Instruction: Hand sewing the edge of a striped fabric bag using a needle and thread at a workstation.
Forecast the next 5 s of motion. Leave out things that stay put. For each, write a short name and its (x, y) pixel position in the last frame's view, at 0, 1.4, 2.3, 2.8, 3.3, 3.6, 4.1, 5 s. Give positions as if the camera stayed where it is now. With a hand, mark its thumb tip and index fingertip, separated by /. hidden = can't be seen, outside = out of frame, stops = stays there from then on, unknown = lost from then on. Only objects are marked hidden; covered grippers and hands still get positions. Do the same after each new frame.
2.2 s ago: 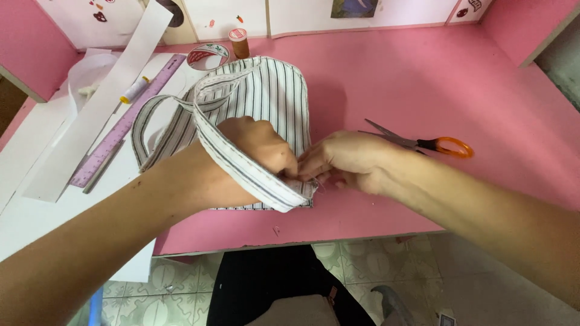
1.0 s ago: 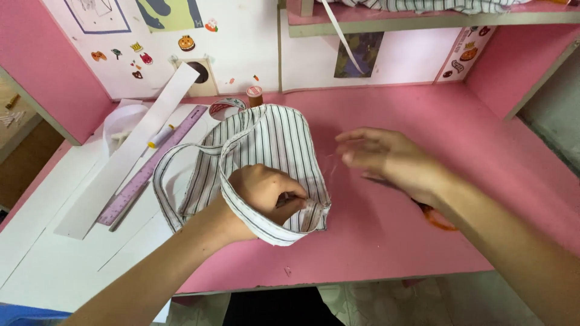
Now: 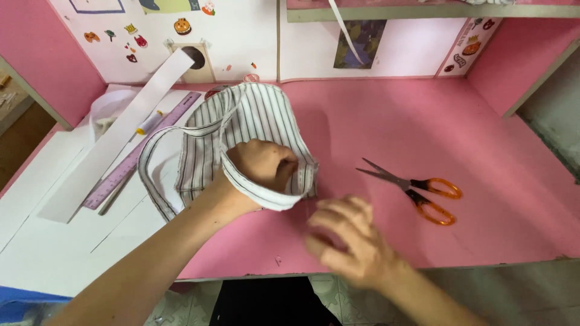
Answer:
striped fabric bag: (246, 134) (246, 157) (248, 120) (246, 124) (242, 128) stops
sewing needle with thread: hidden (363, 210) (334, 183) (306, 177) (303, 175) (304, 175) (304, 175) (302, 179)
left hand: (291, 166)/(296, 171) (282, 138)/(318, 102) (296, 173)/(293, 159) (288, 167)/(295, 158) (288, 169)/(293, 163) (291, 171)/(295, 169) (294, 167)/(298, 161) (291, 171)/(288, 181)
right hand: (310, 238)/(312, 236) (365, 217)/(367, 222) (340, 190)/(329, 180) (309, 181)/(304, 194) (308, 180)/(299, 189) (309, 180)/(297, 187) (308, 179)/(293, 184) (308, 180)/(296, 191)

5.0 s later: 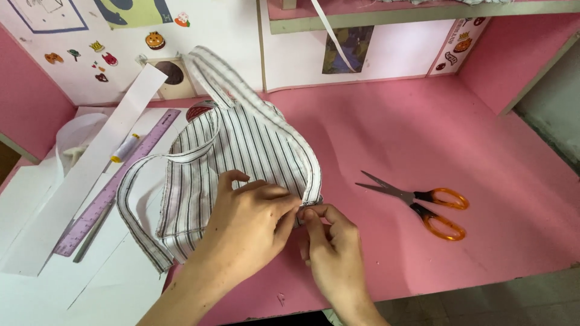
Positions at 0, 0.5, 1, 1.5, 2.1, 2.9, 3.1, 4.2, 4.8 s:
striped fabric bag: (236, 165) (236, 162) (235, 165) (235, 169) (230, 174) (230, 182) (229, 181) (238, 182) (234, 185)
sewing needle with thread: (303, 211) hidden hidden hidden (289, 210) (414, 109) (414, 113) (400, 125) (318, 196)
left hand: (290, 206)/(287, 218) (287, 209)/(294, 209) (281, 214)/(272, 221) (279, 222)/(283, 220) (270, 219)/(280, 217) (276, 240)/(289, 238) (269, 235)/(286, 238) (293, 240)/(298, 225) (292, 240)/(303, 240)
right hand: (310, 212)/(297, 224) (308, 207)/(302, 230) (303, 222)/(296, 229) (304, 233)/(300, 238) (292, 211)/(290, 215) (408, 121)/(415, 127) (408, 124)/(415, 131) (402, 133)/(392, 112) (316, 206)/(301, 188)

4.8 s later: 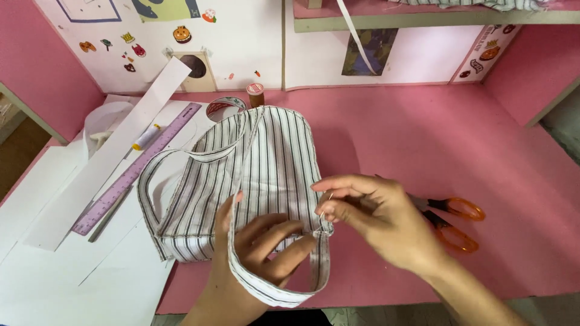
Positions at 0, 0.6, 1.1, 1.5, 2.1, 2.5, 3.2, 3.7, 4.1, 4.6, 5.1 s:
striped fabric bag: (246, 181) (258, 181) (258, 178) (259, 179) (260, 179) (260, 179) (252, 187) (250, 186) (252, 183) (247, 183) (240, 184)
sewing needle with thread: (329, 198) (324, 217) (323, 215) (321, 218) (319, 221) (313, 226) (298, 224) (298, 225) (303, 225) (309, 225) (314, 225)
left hand: (300, 241)/(311, 241) (323, 245)/(312, 248) (311, 240)/(313, 245) (312, 237)/(313, 240) (308, 239)/(313, 242) (312, 249)/(314, 239) (291, 241)/(300, 238) (288, 250)/(297, 240) (289, 247)/(280, 264) (254, 234)/(279, 242) (285, 247)/(290, 249)
right hand: (326, 208)/(313, 190) (324, 227)/(323, 213) (325, 220)/(330, 218) (324, 223)/(325, 219) (321, 224)/(326, 222) (312, 229)/(319, 229) (300, 229)/(301, 227) (297, 231)/(296, 232) (310, 238)/(298, 231) (309, 238)/(290, 224) (308, 229)/(302, 222)

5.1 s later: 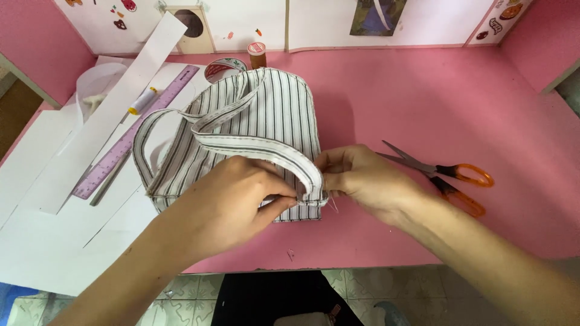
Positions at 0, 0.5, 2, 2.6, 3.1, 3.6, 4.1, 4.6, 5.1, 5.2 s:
striped fabric bag: (245, 138) (242, 142) (236, 135) (238, 132) (240, 132) (236, 135) (236, 139) stops
sewing needle with thread: (321, 184) (306, 185) hidden hidden hidden (302, 176) (300, 183) (295, 180) (298, 194) (299, 191)
left hand: (292, 203)/(296, 206) (276, 204)/(272, 206) (289, 202)/(292, 193) (295, 207)/(298, 198) (291, 194)/(287, 183) (283, 193)/(254, 202) (276, 189)/(263, 192) (281, 194)/(267, 194) (267, 201)/(256, 202) (264, 200)/(256, 201)
right hand: (314, 189)/(308, 181) (306, 187)/(311, 180) (307, 183)/(305, 182) (317, 187)/(308, 185) (300, 186)/(298, 187) (302, 177)/(299, 181) (297, 191)/(296, 193) (293, 183)/(293, 184) (293, 201)/(299, 200) (295, 194)/(302, 195)

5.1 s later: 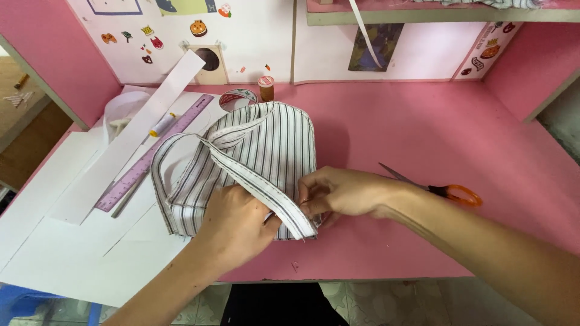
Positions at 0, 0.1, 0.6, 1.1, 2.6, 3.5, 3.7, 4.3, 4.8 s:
striped fabric bag: (248, 163) (249, 162) (251, 157) (257, 160) (246, 154) (242, 142) (243, 143) (239, 142) (239, 144)
sewing needle with thread: (302, 207) (303, 205) hidden hidden (414, 176) (338, 195) (315, 200) (302, 196) (300, 196)
left hand: (275, 214)/(265, 214) (272, 213)/(264, 213) (280, 204)/(289, 199) (284, 197)/(300, 183) (294, 191)/(273, 186) (301, 169)/(288, 188) (298, 176)/(295, 187) (290, 179)/(295, 179) (290, 180)/(295, 180)
right hand: (298, 213)/(303, 213) (300, 208)/(305, 208) (358, 156)/(365, 137) (311, 205)/(308, 205) (420, 175)/(422, 185) (341, 212)/(335, 199) (318, 205)/(310, 213) (306, 202)/(299, 207) (303, 203)/(297, 209)

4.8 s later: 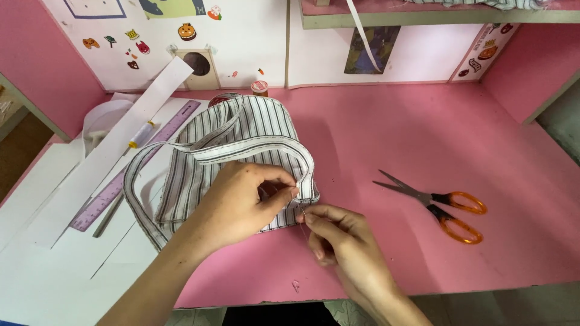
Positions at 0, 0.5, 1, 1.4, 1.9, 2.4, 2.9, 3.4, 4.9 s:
striped fabric bag: (236, 156) (233, 156) (236, 163) (238, 166) (235, 166) (239, 167) (242, 167) (239, 163) (238, 168)
sewing needle with thread: (303, 209) (302, 209) hidden hidden hidden hidden hidden (316, 224) (297, 221)
left hand: (292, 192)/(298, 192) (291, 198)/(299, 197) (283, 202)/(270, 213) (277, 211)/(272, 223) (281, 214)/(294, 195) (293, 220)/(292, 214) (297, 218)/(286, 201) (298, 205)/(298, 208) (291, 209)/(293, 213)
right hand: (306, 217)/(299, 223) (306, 214)/(300, 220) (309, 221)/(300, 217) (310, 237)/(307, 231) (300, 231)/(300, 223) (300, 231)/(296, 231) (304, 221)/(307, 231) (319, 233)/(313, 236) (304, 228)/(291, 228)

